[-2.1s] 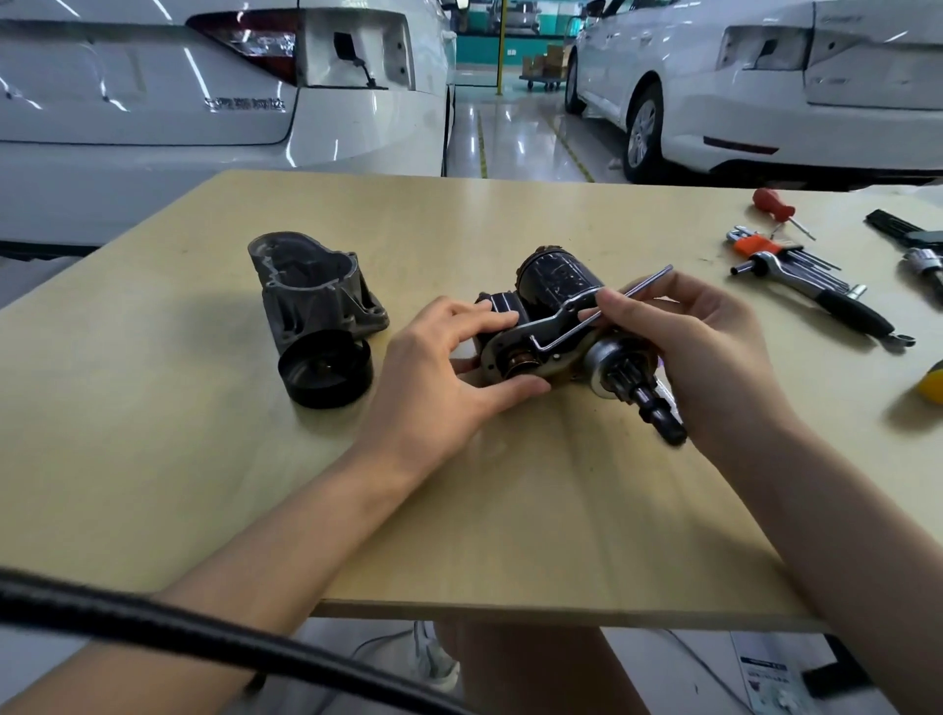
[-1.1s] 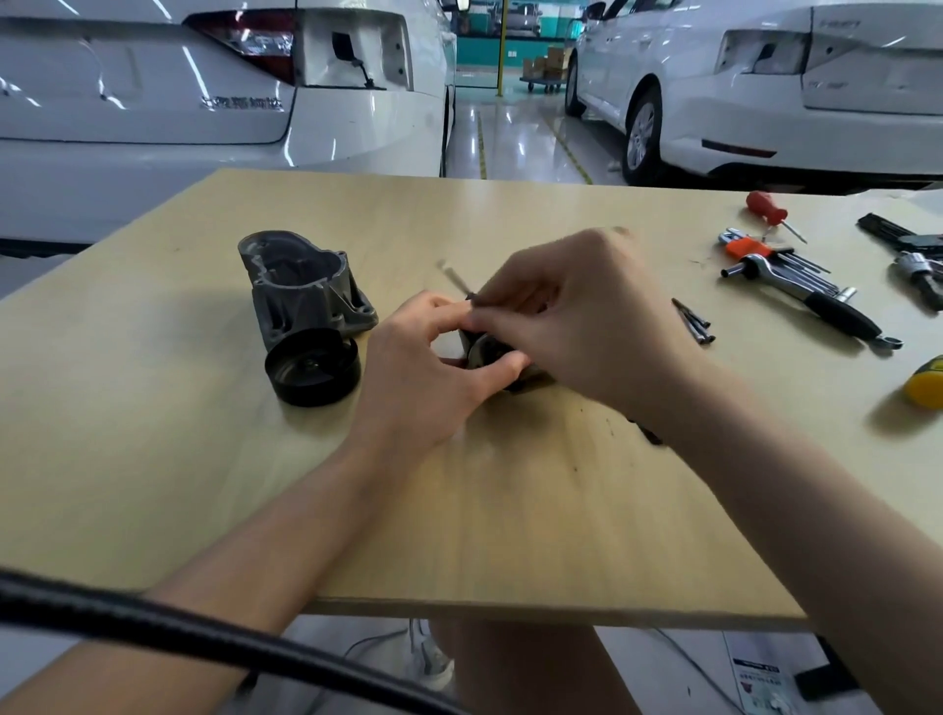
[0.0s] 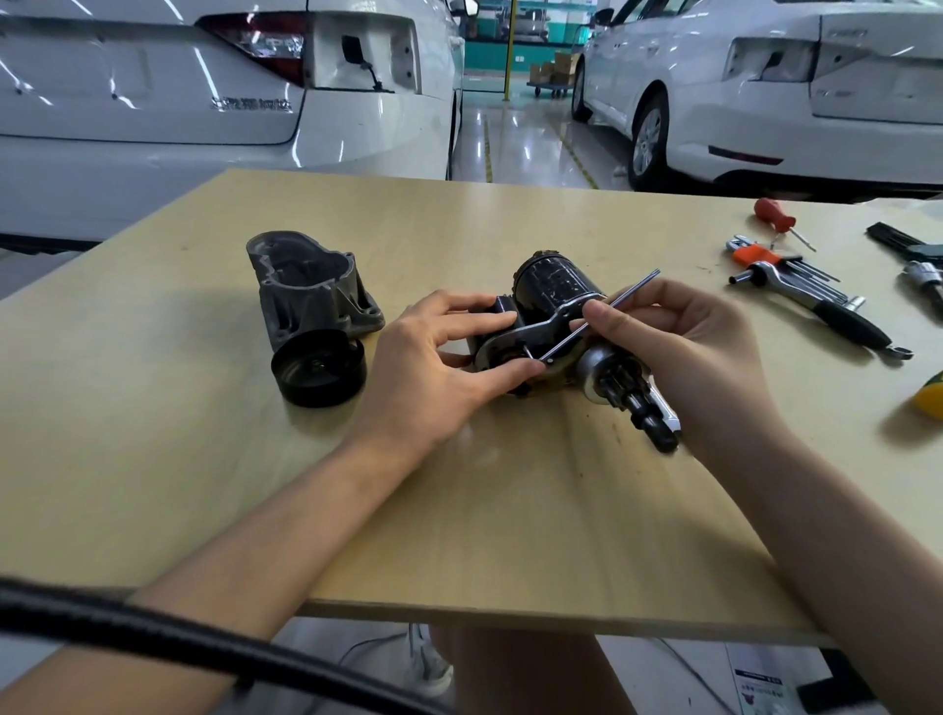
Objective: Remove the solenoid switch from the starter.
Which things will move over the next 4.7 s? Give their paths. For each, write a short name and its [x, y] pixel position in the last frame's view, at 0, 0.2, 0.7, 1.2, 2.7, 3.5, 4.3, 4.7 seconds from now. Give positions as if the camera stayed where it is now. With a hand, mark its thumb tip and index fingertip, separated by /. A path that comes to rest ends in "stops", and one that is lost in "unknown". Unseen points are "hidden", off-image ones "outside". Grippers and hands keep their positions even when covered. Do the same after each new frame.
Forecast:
black starter motor body with pinion shaft: [567, 310] [566, 311] [566, 308] [556, 334] [557, 300] [556, 300] [564, 246] [564, 246]
silver L-shaped hex key: [597, 317] [595, 315] [596, 316] [550, 289] [573, 394] [544, 371] [533, 363] [538, 365]
left hand: [545, 362]/[515, 302] [539, 361]/[511, 304] [533, 354]/[512, 305] [535, 362]/[506, 302] [493, 351]/[502, 312] [494, 351]/[507, 311] [503, 337]/[497, 376] [543, 356]/[490, 421]
right hand: [586, 305]/[594, 320] [586, 304]/[596, 320] [581, 303]/[602, 322] [518, 298]/[540, 294] [557, 377]/[567, 411] [558, 373]/[574, 409] [525, 363]/[543, 378] [539, 365]/[564, 321]

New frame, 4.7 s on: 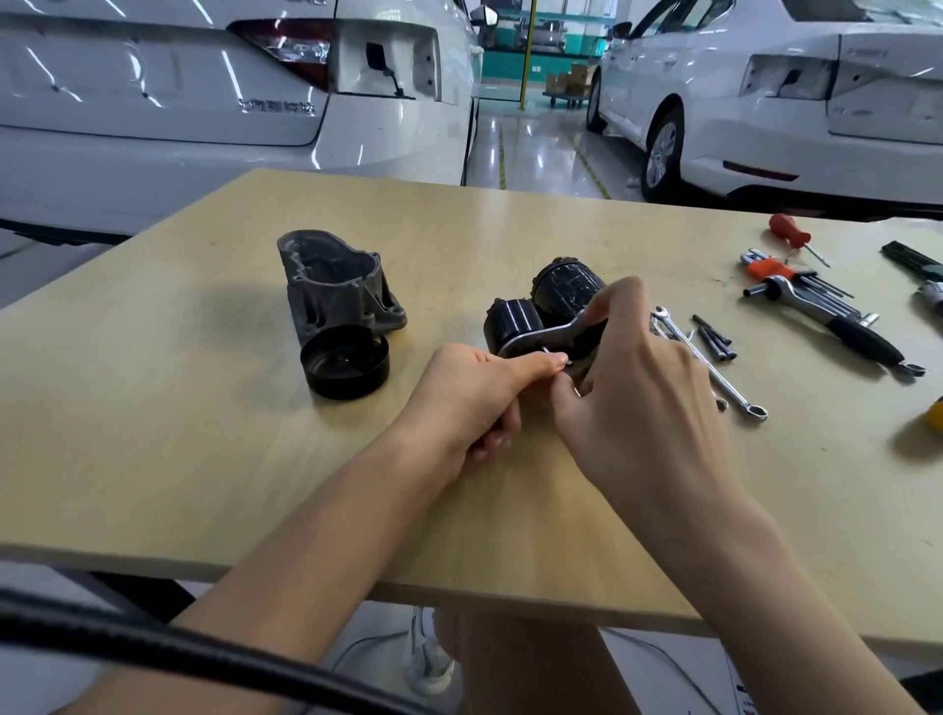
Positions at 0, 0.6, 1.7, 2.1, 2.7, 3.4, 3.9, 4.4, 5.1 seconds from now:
silver L-shaped hex key: [560, 366] [579, 408] [552, 373] [537, 315] [547, 304] [543, 292] [545, 296] [535, 294] [539, 276]
left hand: [563, 358]/[512, 417] [558, 353]/[555, 388] [559, 353]/[563, 375] [546, 308]/[548, 323] [554, 291]/[558, 308] [553, 298]/[559, 303] [554, 292]/[559, 302] [543, 291]/[538, 301] [548, 287]/[553, 296]
right hand: [560, 367]/[587, 325] [578, 474]/[599, 467] [583, 408]/[564, 400] [556, 344]/[543, 344] [554, 329]/[568, 326] [550, 324]/[539, 324] [538, 329]/[562, 333] [572, 317]/[557, 315] [559, 311]/[548, 296]

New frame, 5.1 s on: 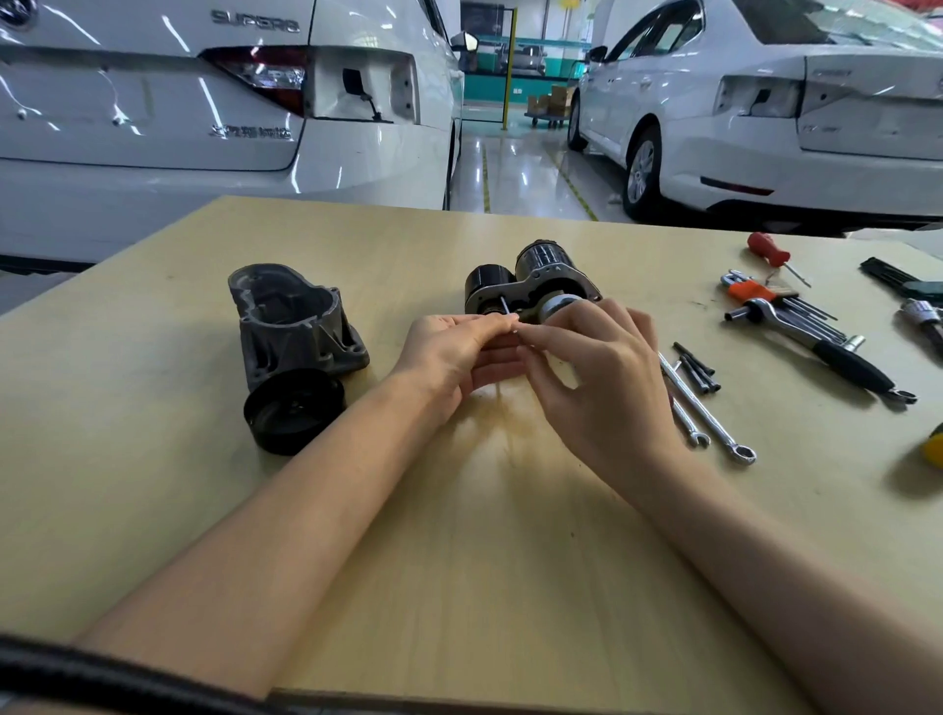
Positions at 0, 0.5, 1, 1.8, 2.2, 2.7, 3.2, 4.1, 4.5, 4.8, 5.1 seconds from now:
silver L-shaped hex key: [507, 311] [510, 329] [514, 327] [510, 322] [502, 308] [508, 320] [510, 316] [543, 319] [582, 312] [625, 320] [671, 407]
left hand: [518, 321]/[524, 331] [522, 320]/[525, 330] [521, 313]/[528, 325] [522, 314]/[525, 328] [524, 315]/[524, 330] [523, 313]/[525, 327] [526, 320]/[527, 333] [505, 284]/[501, 292] [508, 295]/[505, 299] [517, 303]/[509, 307] [569, 310]/[564, 314]
right hand: [528, 350]/[516, 333] [515, 350]/[528, 334] [523, 359]/[529, 352] [519, 337]/[531, 348] [555, 344]/[528, 334] [516, 344]/[542, 343] [557, 352]/[542, 353] [574, 325]/[565, 323] [625, 289]/[599, 279] [686, 285]/[676, 263] [615, 326]/[596, 305]

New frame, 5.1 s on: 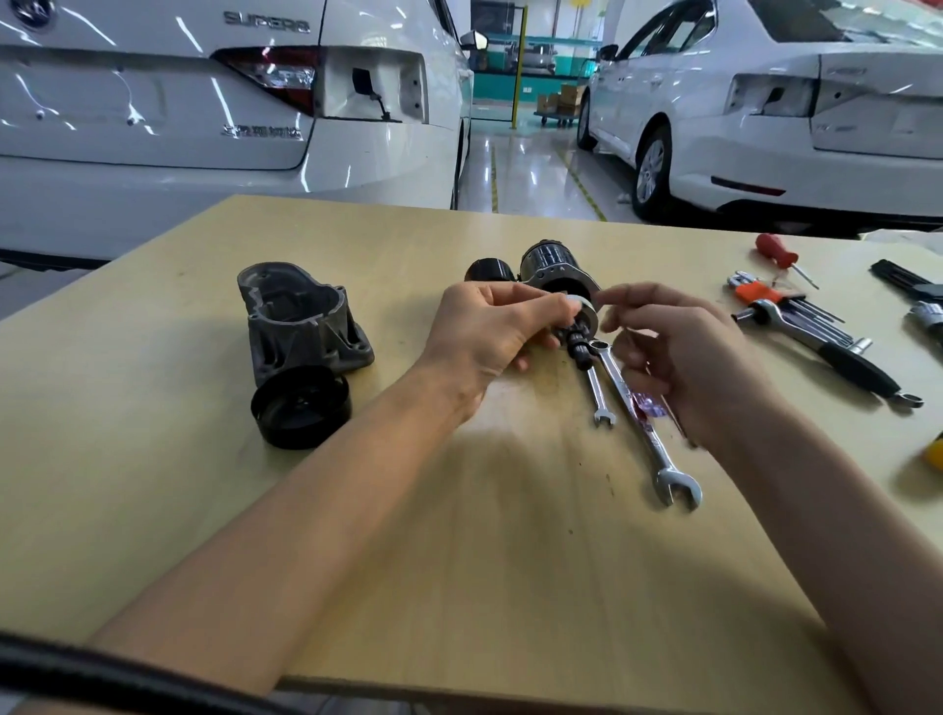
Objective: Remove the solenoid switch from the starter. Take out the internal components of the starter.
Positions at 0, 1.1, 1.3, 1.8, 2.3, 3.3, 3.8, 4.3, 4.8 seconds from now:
black starter motor body with pinion shaft: [557, 277] [557, 277] [557, 277] [557, 277] [559, 290] [527, 325] [543, 265] [563, 296] [612, 297]
black cylindrical solenoid switch: [489, 271] [489, 271] [489, 271] [489, 271] [489, 271] [452, 323] [477, 295] [442, 267] [441, 312]
silver L-shaped hex key: [666, 405] [756, 423] [766, 425] hidden hidden [735, 371] stops
copper plunger with spring and fork lever: hidden [503, 316] [503, 316] [503, 316] [501, 317] [481, 366] [490, 348] [506, 361] [570, 298]
left hand: [571, 309]/[566, 313] [496, 287]/[491, 299] [482, 284]/[475, 295] [475, 319]/[479, 303] [468, 318]/[473, 304] [490, 293]/[438, 348] [496, 267]/[509, 288] [453, 232]/[465, 266] [459, 264]/[458, 302]
right hand: [617, 326]/[597, 305] [718, 339]/[701, 348] [752, 356]/[757, 320] [750, 374]/[742, 381] [540, 238]/[566, 271] [499, 306]/[532, 326] [522, 272]/[530, 238] [546, 289]/[541, 272] [604, 263]/[584, 282]

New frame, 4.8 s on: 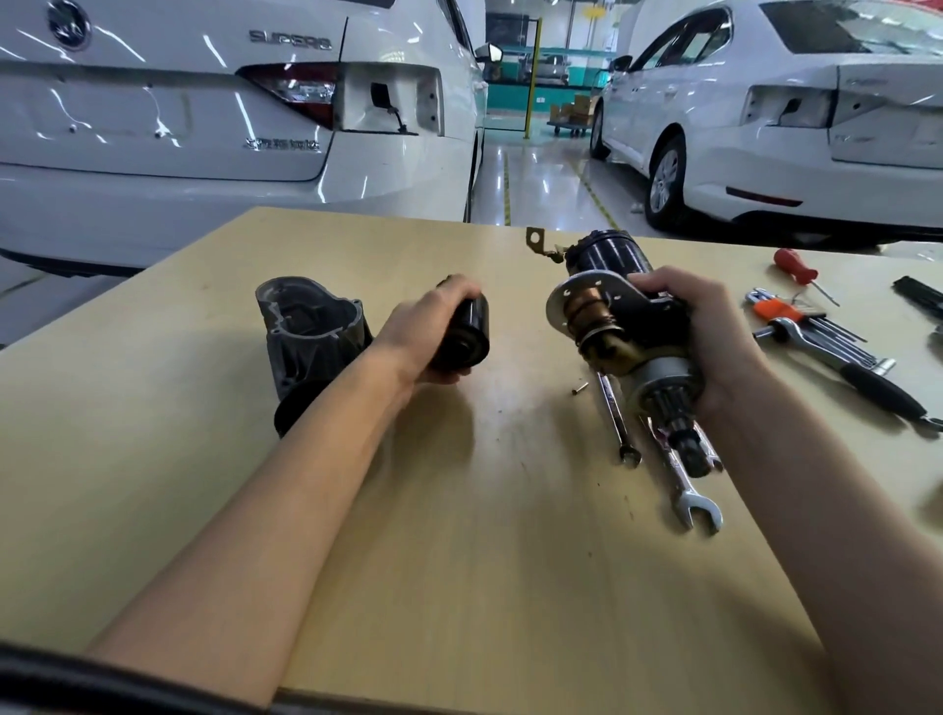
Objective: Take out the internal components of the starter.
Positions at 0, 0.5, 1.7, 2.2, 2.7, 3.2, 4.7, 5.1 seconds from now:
black starter motor body with pinion shaft: [637, 324] [644, 317] [606, 309] [590, 304] [630, 293] [651, 300] [648, 316] [650, 315]
black cylindrical solenoid switch: [461, 330] [454, 351] hidden [416, 349] stops
copper plunger with spring and fork lever: [592, 321] [607, 301] [637, 293] [540, 348] [541, 292] [547, 297] [541, 320] [546, 326]
left hand: [479, 282]/[477, 319] [471, 338]/[431, 356] [434, 317]/[456, 286] [538, 248]/[612, 320] [614, 338]/[619, 347] [597, 388]/[610, 371] [553, 282]/[542, 285] [552, 305]/[550, 288]
right hand: [624, 284]/[603, 302] [637, 271]/[630, 289] [620, 281]/[566, 292] [584, 282]/[551, 294] [618, 264]/[605, 280] [643, 255]/[636, 277] [637, 263]/[635, 283] [643, 267]/[645, 286]

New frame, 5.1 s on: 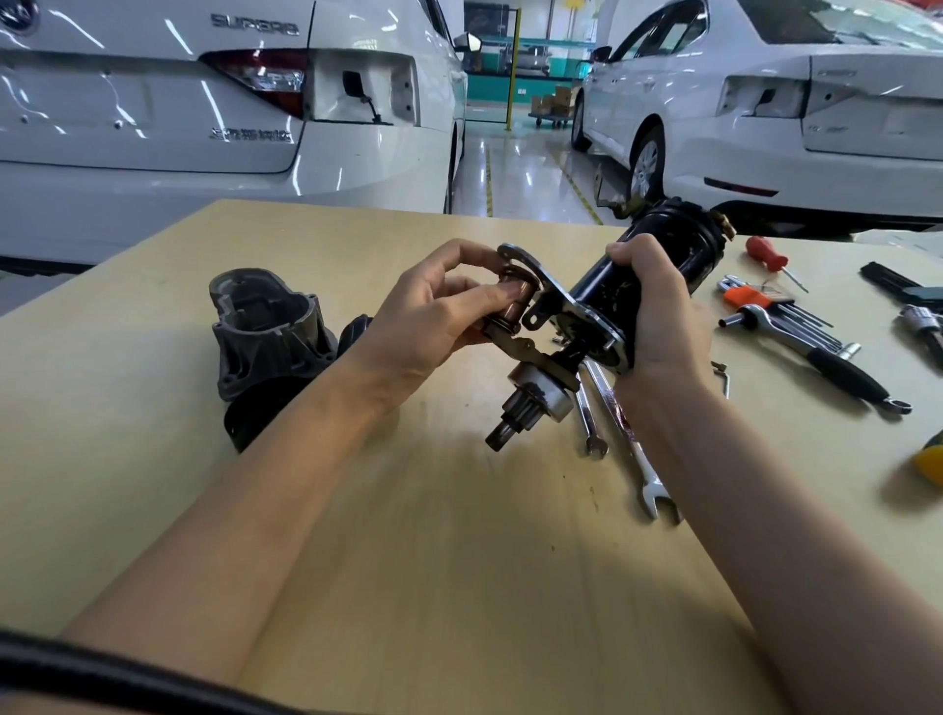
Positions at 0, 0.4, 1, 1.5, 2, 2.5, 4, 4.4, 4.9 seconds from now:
black starter motor body with pinion shaft: [611, 302] [603, 309] [617, 309] [612, 305] [602, 306] [638, 274] [646, 229] [552, 319] [529, 280]
copper plunger with spring and fork lever: [507, 315] [498, 328] [431, 307] [442, 386] [438, 379] stops
left hand: [513, 294]/[511, 277] [536, 301]/[501, 284] [440, 260]/[442, 268] [465, 333]/[454, 351] [569, 292]/[535, 354] [582, 426]/[560, 421] [542, 337]/[492, 221] [496, 326]/[473, 303] [482, 271]/[442, 297]
right hand: [606, 253]/[609, 273] [590, 261]/[592, 283] [622, 248]/[622, 270] [608, 257]/[607, 275] [617, 243]/[610, 263] [634, 239]/[618, 250] [555, 300]/[608, 196] [504, 335]/[556, 219] [524, 304]/[575, 190]

